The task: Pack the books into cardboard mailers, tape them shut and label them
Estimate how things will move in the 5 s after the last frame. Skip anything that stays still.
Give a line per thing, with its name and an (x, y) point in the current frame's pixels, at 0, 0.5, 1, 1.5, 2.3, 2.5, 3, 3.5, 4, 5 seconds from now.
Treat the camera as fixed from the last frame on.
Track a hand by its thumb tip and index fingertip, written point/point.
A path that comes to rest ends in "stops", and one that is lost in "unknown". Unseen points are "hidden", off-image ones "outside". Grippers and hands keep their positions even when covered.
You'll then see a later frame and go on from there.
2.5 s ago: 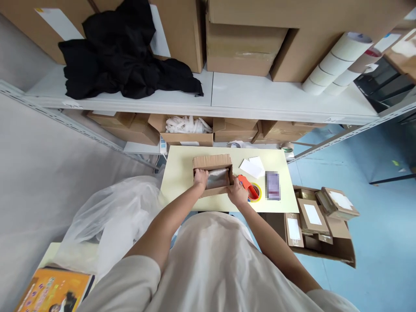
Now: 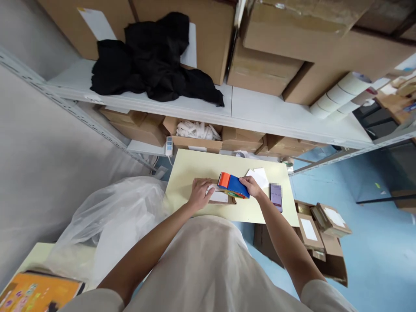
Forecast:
small brown cardboard box: (214, 192) (210, 194) (210, 194) (214, 192) (214, 190) (216, 190) (215, 190) (216, 189) (213, 192) (214, 180)
orange and blue tape dispenser with yellow tape: (233, 185) (231, 185) (235, 190) (236, 188) (248, 191) (250, 192) (245, 193) (254, 192) (253, 197) (253, 197)
left hand: (213, 188)/(215, 184) (211, 181)/(213, 184) (191, 187)/(191, 190) (207, 207)/(211, 178) (228, 207)/(229, 183) (234, 204)/(234, 180) (233, 203)/(234, 193) (225, 201)/(221, 178) (201, 205)/(193, 184) (205, 177)/(198, 166)
right hand: (238, 178)/(244, 187) (237, 181)/(246, 188) (236, 183)/(247, 191) (237, 183)/(247, 191) (249, 187)/(256, 194) (250, 187)/(258, 194) (242, 188)/(248, 192) (252, 193)/(255, 196) (238, 207)/(241, 190) (235, 189)/(237, 185)

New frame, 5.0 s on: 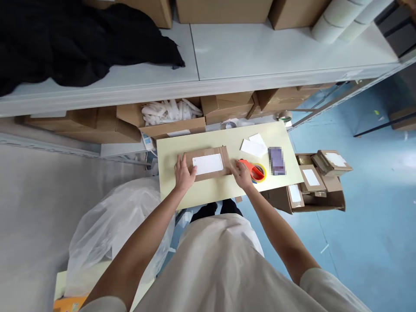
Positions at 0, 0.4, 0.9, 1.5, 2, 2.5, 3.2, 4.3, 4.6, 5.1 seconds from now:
small brown cardboard box: (207, 164) (205, 162) (201, 171) (201, 171) (199, 173) (202, 171) (206, 169) (201, 161) (201, 161) (198, 162)
orange and blue tape dispenser with yellow tape: (253, 171) (251, 169) (260, 168) (259, 171) (241, 188) (238, 186) (229, 161) (239, 159) (239, 164) (230, 182)
left hand: (196, 165)/(185, 155) (223, 177)/(221, 149) (242, 156)/(233, 144) (241, 154)/(236, 155) (223, 167)/(219, 163) unknown
right hand: (232, 168)/(234, 162) (245, 179)/(249, 174) (263, 177)/(261, 178) (260, 168)/(253, 176) (240, 182)/(233, 185) (238, 179)/(231, 178) (232, 157)/(230, 154) (244, 163)/(235, 153) (245, 168)/(235, 156) (234, 189)/(231, 172)

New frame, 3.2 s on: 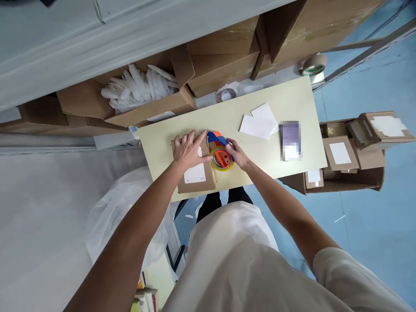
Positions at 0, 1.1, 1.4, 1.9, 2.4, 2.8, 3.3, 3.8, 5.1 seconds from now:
small brown cardboard box: (194, 163) (188, 152) (187, 154) (184, 155) (185, 153) (189, 159) (191, 158) (189, 160) (184, 151)
orange and blue tape dispenser with yellow tape: (220, 152) (234, 149) (234, 155) (224, 177) (228, 151) (216, 163) (223, 152) (219, 197) (229, 163)
left hand: (211, 157)/(205, 131) (195, 139)/(172, 121) (209, 163)/(202, 138) (204, 149)/(185, 136) (202, 139)/(204, 130) (193, 137)/(188, 130) (198, 143)/(200, 128) (195, 140)/(194, 127) (209, 167)/(205, 141)
right hand: (224, 145)/(224, 139) (241, 153)/(229, 139) (242, 160)/(230, 143) (229, 184)/(227, 162) (235, 159)/(227, 140) (218, 171)/(217, 150) (230, 158)/(218, 141) (224, 207)/(224, 182) (232, 162)/(216, 160)

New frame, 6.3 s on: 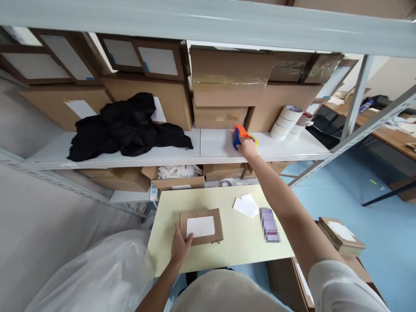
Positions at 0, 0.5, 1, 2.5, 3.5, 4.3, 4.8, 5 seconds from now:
small brown cardboard box: (201, 226) (200, 226) (204, 230) (211, 226) stops
white shipping label: (244, 207) (244, 207) (244, 207) (243, 209) (247, 200) (231, 196) (228, 193) (228, 193)
left hand: (191, 232)/(177, 222) (192, 244)/(183, 233) (195, 244)/(189, 241) (211, 233)/(205, 222) (243, 199)/(241, 196) (242, 196)/(241, 201) (234, 186)/(234, 187) (231, 184)/(229, 184)
right hand: (235, 144)/(237, 139) (232, 239)/(230, 213) (221, 238)/(220, 232) (248, 218)/(243, 213) (250, 201)/(255, 192) (246, 200)/(242, 202) (247, 204)/(244, 193) (246, 201)/(248, 187)

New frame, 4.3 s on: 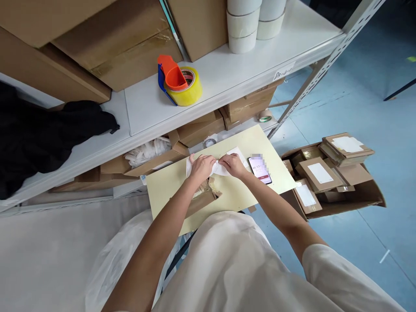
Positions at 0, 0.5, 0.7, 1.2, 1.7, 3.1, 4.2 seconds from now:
white shipping label: (200, 166) (195, 163) (194, 164) (215, 186) (217, 213) (213, 215) (210, 214)
left hand: (213, 161)/(214, 165) (199, 153)/(201, 153) (192, 153)/(194, 152) (208, 195)/(208, 190) (211, 214)/(211, 207) (211, 219)/(214, 218) (210, 216)/(211, 216)
right hand: (221, 162)/(219, 165) (227, 163)/(222, 151) (225, 160)/(224, 144) (226, 177)/(228, 165) (215, 217)/(212, 206) (225, 217)/(214, 216) (223, 216)/(213, 215)

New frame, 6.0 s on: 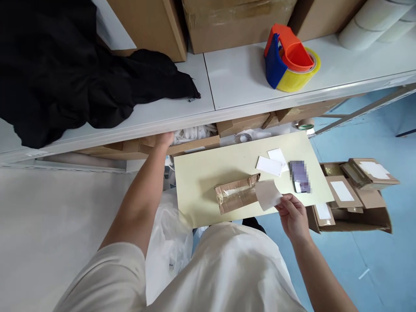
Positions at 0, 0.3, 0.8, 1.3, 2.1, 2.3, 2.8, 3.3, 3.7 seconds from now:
small brown cardboard box: (237, 194) (237, 194) (237, 194) (237, 194) (245, 188) stops
white shipping label: (268, 194) (261, 191) (270, 197) (260, 211) (255, 195) (256, 196) (255, 193) (250, 191) (247, 189)
right hand: (281, 198)/(282, 202) (274, 192)/(273, 197) (295, 203)/(294, 188) (278, 204)/(277, 202) (268, 192)/(267, 186) (270, 198)/(269, 193) (280, 194)/(277, 187) (267, 186)/(268, 181) (264, 186)/(258, 180)

